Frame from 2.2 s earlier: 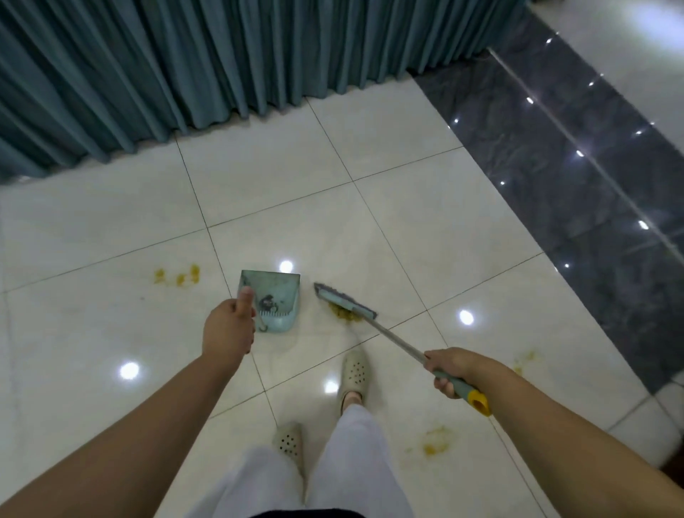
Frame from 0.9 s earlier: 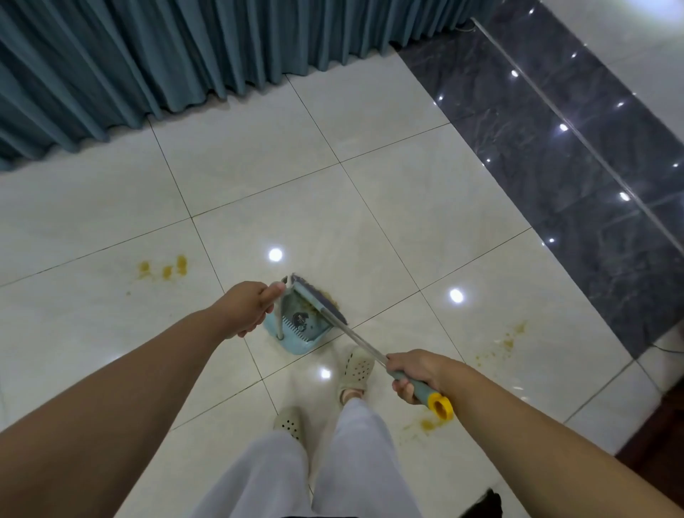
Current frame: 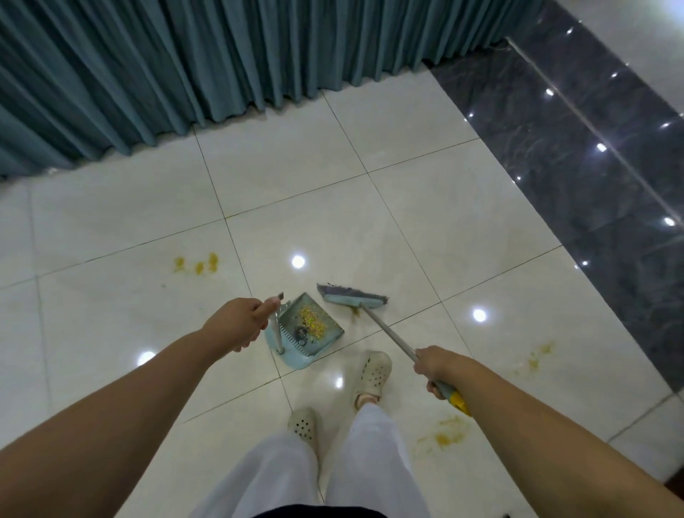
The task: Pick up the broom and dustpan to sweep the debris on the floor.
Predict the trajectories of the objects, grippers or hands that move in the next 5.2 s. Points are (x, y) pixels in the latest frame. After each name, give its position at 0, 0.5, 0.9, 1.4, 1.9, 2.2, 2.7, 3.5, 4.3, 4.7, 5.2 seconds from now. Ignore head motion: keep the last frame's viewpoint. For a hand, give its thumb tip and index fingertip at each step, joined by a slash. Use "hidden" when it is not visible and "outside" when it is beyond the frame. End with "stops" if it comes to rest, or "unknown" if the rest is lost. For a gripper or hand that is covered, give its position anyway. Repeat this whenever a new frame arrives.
teal broom with yellow handle tip: (385, 327) (406, 336) (354, 373) (389, 348) (362, 377) (386, 353) (325, 378) (231, 381) (234, 403) (188, 404) (308, 377)
teal long-handled dustpan: (301, 331) (301, 348) (289, 353) (287, 354) (300, 361) (299, 366) (258, 373) (149, 383) (125, 390) (115, 399) (177, 360)
pile of yellow debris: (312, 323) (312, 339) (305, 347) (299, 344) (309, 352) (306, 356) (269, 361) (160, 374) (141, 383) (134, 387) (194, 350)
left hand: (278, 297)/(263, 328) (278, 309)/(259, 339) (272, 307)/(253, 334) (247, 325)/(228, 354) (254, 329)/(241, 357) (235, 339)/(216, 374) (205, 341)/(188, 368) (132, 354)/(98, 382) (88, 354)/(63, 378) (84, 356)/(49, 383) (142, 325)/(110, 355)
right hand: (422, 365)/(417, 368) (430, 364)/(431, 374) (398, 416)/(390, 416) (420, 383)/(422, 390) (403, 413)/(406, 418) (426, 383)/(427, 388) (364, 401)/(369, 406) (261, 413)/(264, 422) (248, 431)/(246, 444) (222, 446)/(224, 457) (316, 416)/(317, 433)

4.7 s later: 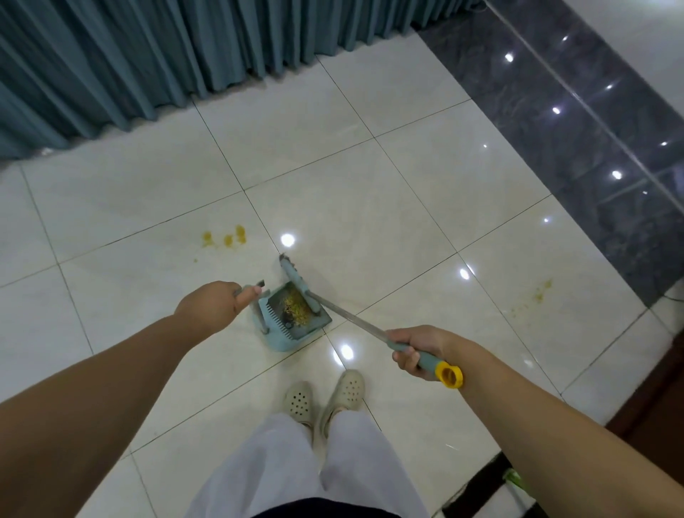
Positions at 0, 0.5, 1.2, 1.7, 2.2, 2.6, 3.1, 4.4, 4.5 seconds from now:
teal broom with yellow handle tip: (348, 317) (437, 288) (545, 207) (502, 166) (454, 197) (411, 231) (400, 223) (376, 209) (377, 224)
teal long-handled dustpan: (289, 318) (343, 278) (447, 166) (430, 124) (393, 142) (371, 172) (334, 174) (304, 205) (299, 218)
pile of yellow debris: (297, 310) (350, 271) (449, 161) (432, 118) (393, 136) (371, 166) (335, 166) (305, 197) (300, 210)
left hand: (257, 285)/(232, 310) (310, 250)/(290, 277) (404, 150)/(398, 178) (393, 122)/(394, 152) (362, 134)/(363, 167) (333, 164)/(332, 201) (305, 165)/(306, 207) (269, 219)/(273, 252) (260, 233)/(263, 267)
right hand: (388, 343)/(395, 350) (450, 316)/(456, 327) (546, 220)/(543, 222) (494, 183)/(492, 181) (451, 214)/(444, 221) (408, 261)/(404, 264) (405, 250)/(403, 249) (406, 222)/(403, 228) (408, 238)/(406, 243)

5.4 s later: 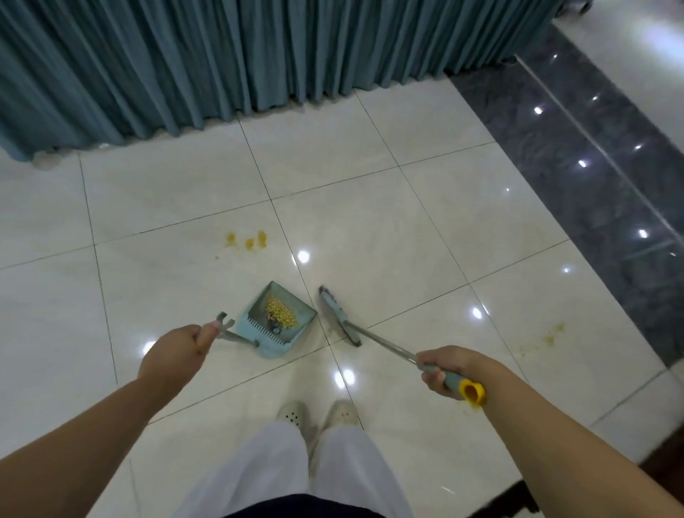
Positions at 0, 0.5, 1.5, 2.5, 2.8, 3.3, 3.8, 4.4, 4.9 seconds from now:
teal broom with yellow handle tip: (378, 340) (388, 342) (358, 365) (292, 381) (249, 374) (198, 407) (128, 509) outside hidden
teal long-handled dustpan: (274, 320) (301, 355) (311, 369) (220, 371) (150, 383) (98, 393) (60, 455) outside outside
pile of yellow debris: (280, 312) (307, 348) (317, 362) (230, 363) (161, 376) (109, 387) (72, 449) outside outside
left hand: (214, 318)/(201, 355) (232, 346)/(221, 371) (248, 351)/(236, 377) (167, 339)/(142, 366) (112, 348)/(81, 374) (54, 354)/(15, 383) (41, 388)/(19, 433) outside outside
right hand: (417, 364)/(426, 371) (402, 366)/(406, 375) (380, 391)/(380, 397) (323, 411)/(326, 415) (278, 412)/(280, 423) (209, 450)/(206, 461) outside outside unknown

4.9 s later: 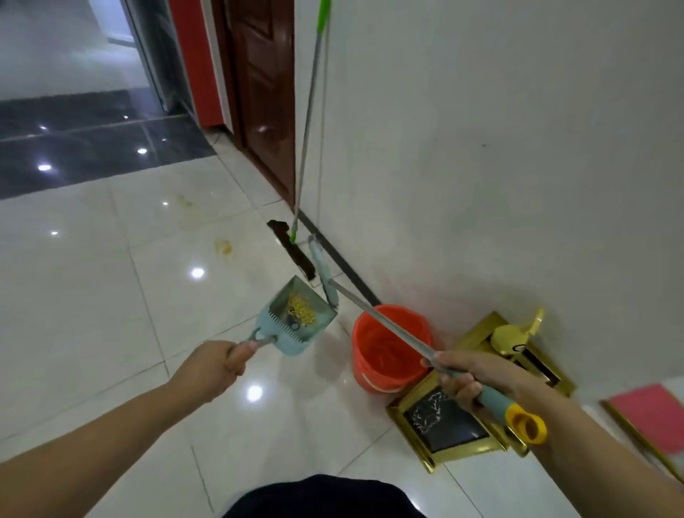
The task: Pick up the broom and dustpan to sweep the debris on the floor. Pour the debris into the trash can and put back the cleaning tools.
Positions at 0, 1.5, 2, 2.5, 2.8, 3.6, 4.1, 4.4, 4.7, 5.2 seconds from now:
teal broom with yellow handle tip: (385, 321) (397, 422) (369, 421) (343, 402) (340, 380) (285, 308) (300, 303) (325, 320) (350, 329) (386, 330)
teal long-handled dustpan: (294, 316) (385, 323) (382, 326) (375, 332) (376, 320) (305, 322) (311, 385) (328, 396) (336, 406) (346, 405)
pile of yellow debris: (300, 309) hidden hidden hidden hidden hidden hidden (372, 349) stops
left hand: (258, 336)/(241, 373) (224, 400)/(229, 370) (199, 400)/(207, 376) (200, 402)/(197, 383) (210, 397)/(207, 375) (243, 274)/(227, 311) (291, 322)/(282, 355) (328, 348)/(324, 375) (351, 362)/(351, 387) (382, 362)/(383, 390)
right hand: (430, 360)/(426, 365) (421, 482)/(414, 483) (402, 476)/(393, 483) (373, 454)/(366, 464) (369, 428)/(366, 436) (332, 340)/(323, 331) (339, 319)/(328, 321) (358, 338)/(351, 338) (381, 342)/(376, 349) (388, 336)/(390, 345)

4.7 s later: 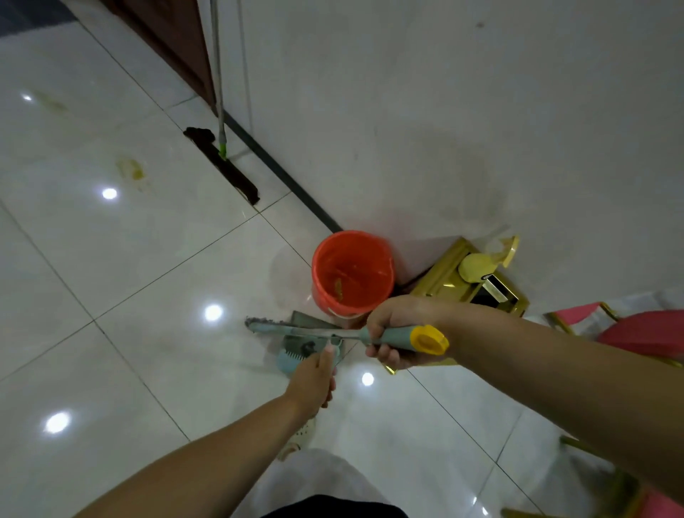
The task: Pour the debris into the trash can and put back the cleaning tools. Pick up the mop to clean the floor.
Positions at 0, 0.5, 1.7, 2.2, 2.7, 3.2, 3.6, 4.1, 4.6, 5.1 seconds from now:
teal broom with yellow handle tip: (333, 333) (368, 346) (369, 346) (323, 347) stops
teal long-handled dustpan: (306, 346) (326, 333) (315, 303) (322, 336) stops
flat mop with green grip: (217, 64) (217, 64) (217, 64) (217, 64) (217, 64) (217, 64) outside outside outside outside
left hand: (331, 345)/(334, 375) (364, 335)/(367, 363) (329, 306)/(330, 326) (141, 168)/(147, 182) (33, 75)/(47, 85) outside outside outside outside outside
right hand: (373, 341)/(367, 349) (384, 337)/(389, 349) (379, 311)/(384, 323) (199, 154)/(214, 159) (105, 52)/(109, 57) outside outside outside outside outside

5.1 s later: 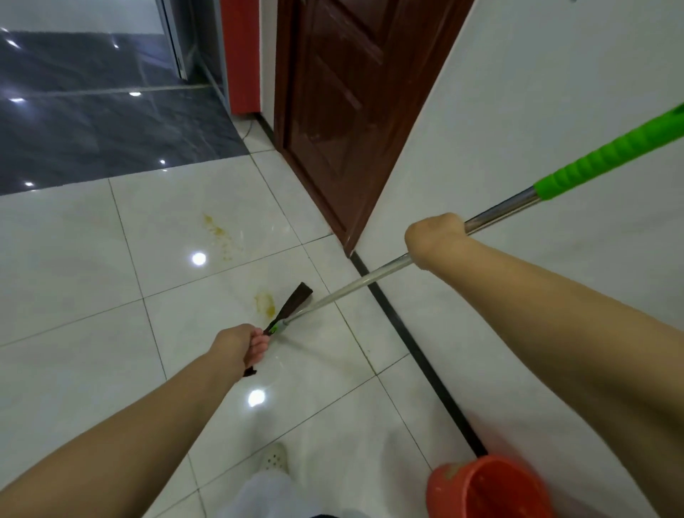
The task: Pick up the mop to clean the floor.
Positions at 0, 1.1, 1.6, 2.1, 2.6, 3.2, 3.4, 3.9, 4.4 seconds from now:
flat mop with green grip: (438, 241) outside (330, 516) (312, 458) (286, 358) (291, 354) (295, 382) (297, 443) (289, 422)
left hand: (256, 336)/(259, 337) outside outside (325, 490)/outside (291, 351)/(296, 363) (301, 348)/(300, 352) (311, 391)/(312, 398) (312, 479)/(327, 493) (296, 426)/(294, 443)
right hand: (430, 250)/(426, 250) outside outside outside (289, 382)/(291, 376) (298, 368)/(306, 369) (309, 421)/(312, 422) outside (302, 489)/(298, 481)

